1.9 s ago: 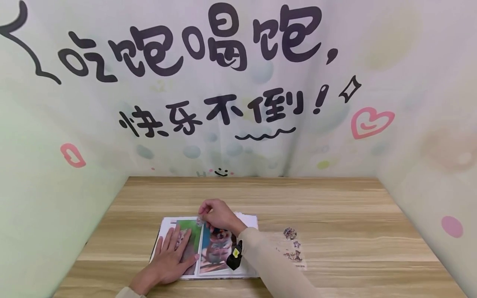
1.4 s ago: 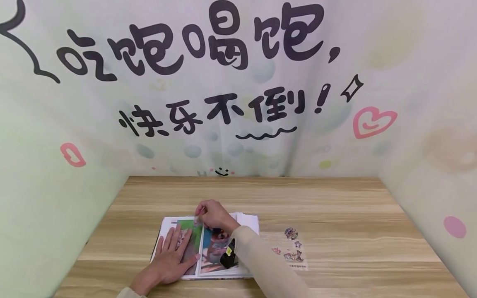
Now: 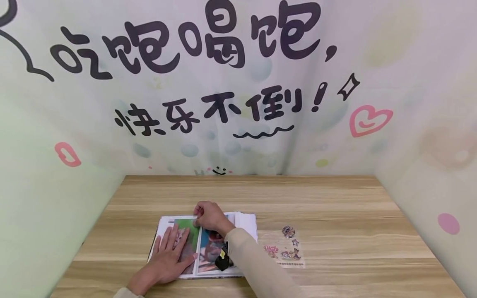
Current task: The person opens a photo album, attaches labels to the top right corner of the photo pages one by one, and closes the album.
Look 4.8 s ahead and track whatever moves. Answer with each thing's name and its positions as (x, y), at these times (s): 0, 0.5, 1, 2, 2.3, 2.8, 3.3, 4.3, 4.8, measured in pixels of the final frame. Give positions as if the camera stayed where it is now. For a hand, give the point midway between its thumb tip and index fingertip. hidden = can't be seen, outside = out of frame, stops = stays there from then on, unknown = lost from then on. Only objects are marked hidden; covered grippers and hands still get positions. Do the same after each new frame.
right hand: (194, 220) (194, 220) (196, 216) (194, 209) (193, 208) (197, 205) (219, 203) (266, 215) (281, 222)

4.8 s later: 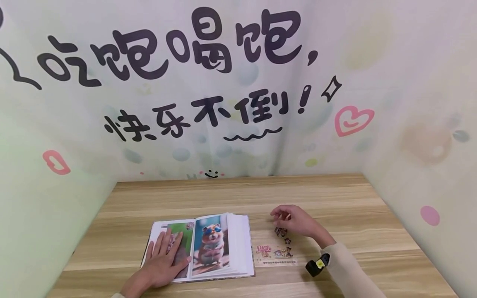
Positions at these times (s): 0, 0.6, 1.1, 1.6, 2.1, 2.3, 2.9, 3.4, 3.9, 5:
clear sticker sheet: (273, 246) (273, 246) (273, 245) (273, 244) (272, 243) (272, 243) (274, 244) (275, 244) (278, 237) (262, 238)
round dark cartoon sticker: (280, 231) (280, 231) (281, 230) (281, 229) (280, 228) (280, 229) (282, 230) (284, 232) (288, 221) (270, 225)
left hand: (186, 244) (186, 244) (186, 244) (185, 245) (185, 245) (185, 245) (186, 244) (185, 243) (189, 235) (226, 219)
right hand: (272, 221) (277, 225) (279, 226) (279, 226) (278, 226) (278, 225) (280, 226) (282, 223) (286, 214) (267, 216)

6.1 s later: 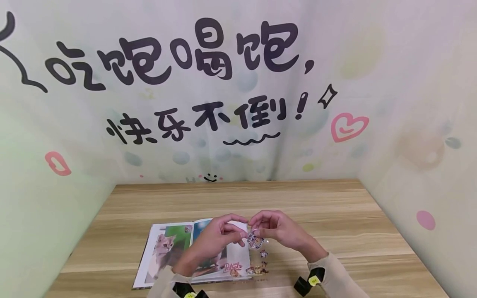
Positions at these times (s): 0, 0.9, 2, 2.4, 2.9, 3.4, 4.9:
clear sticker sheet: (247, 256) (240, 260) (239, 263) (239, 263) (238, 266) stops
round dark cartoon sticker: (255, 240) (252, 243) (250, 244) (250, 245) (250, 247) (251, 248) (253, 250)
right hand: (252, 230) (248, 236) (248, 239) (249, 240) (247, 242) (248, 244) (249, 246)

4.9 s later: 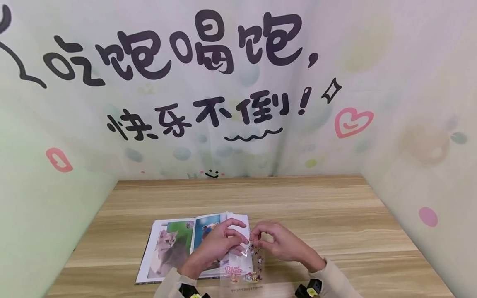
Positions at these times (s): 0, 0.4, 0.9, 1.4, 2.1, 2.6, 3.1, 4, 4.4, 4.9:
clear sticker sheet: (241, 265) (243, 267) (251, 264) (252, 261) (259, 253) (266, 256) (274, 257) (272, 244) stops
round dark cartoon sticker: (255, 247) (257, 245) (259, 238) (261, 231) (263, 227) (265, 225) (266, 225) (262, 226) (261, 226) (254, 225)
left hand: (244, 232) (243, 233) (242, 234) (243, 230) (241, 222) (248, 224) (251, 222) (229, 217) (225, 224) (220, 238)
right hand: (251, 243) (254, 241) (259, 233) (263, 227) (264, 223) (267, 219) (268, 219) (264, 220) (263, 220) (256, 220)

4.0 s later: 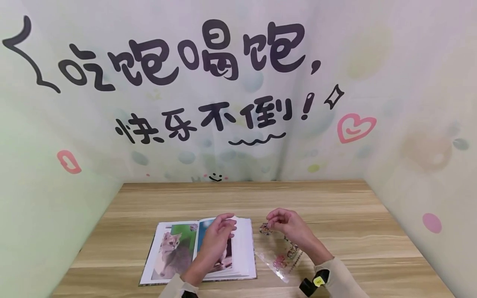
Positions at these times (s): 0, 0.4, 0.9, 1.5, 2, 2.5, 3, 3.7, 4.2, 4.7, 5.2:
round dark cartoon sticker: (265, 229) (264, 229) (257, 228) (241, 226) (229, 223) (224, 223) stops
left hand: (233, 219) (228, 226) (223, 241) (229, 244) stops
right hand: (267, 223) (266, 224) (259, 223) (243, 220) (230, 217) (226, 218) (226, 219) (225, 222) (227, 218) (224, 217) (223, 220)

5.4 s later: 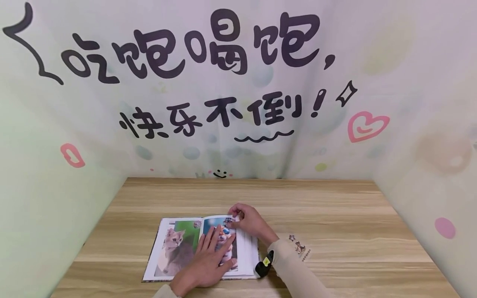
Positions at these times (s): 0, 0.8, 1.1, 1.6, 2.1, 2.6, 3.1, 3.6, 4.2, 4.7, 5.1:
right hand: (227, 220) (239, 227) (240, 234) (240, 237) unknown

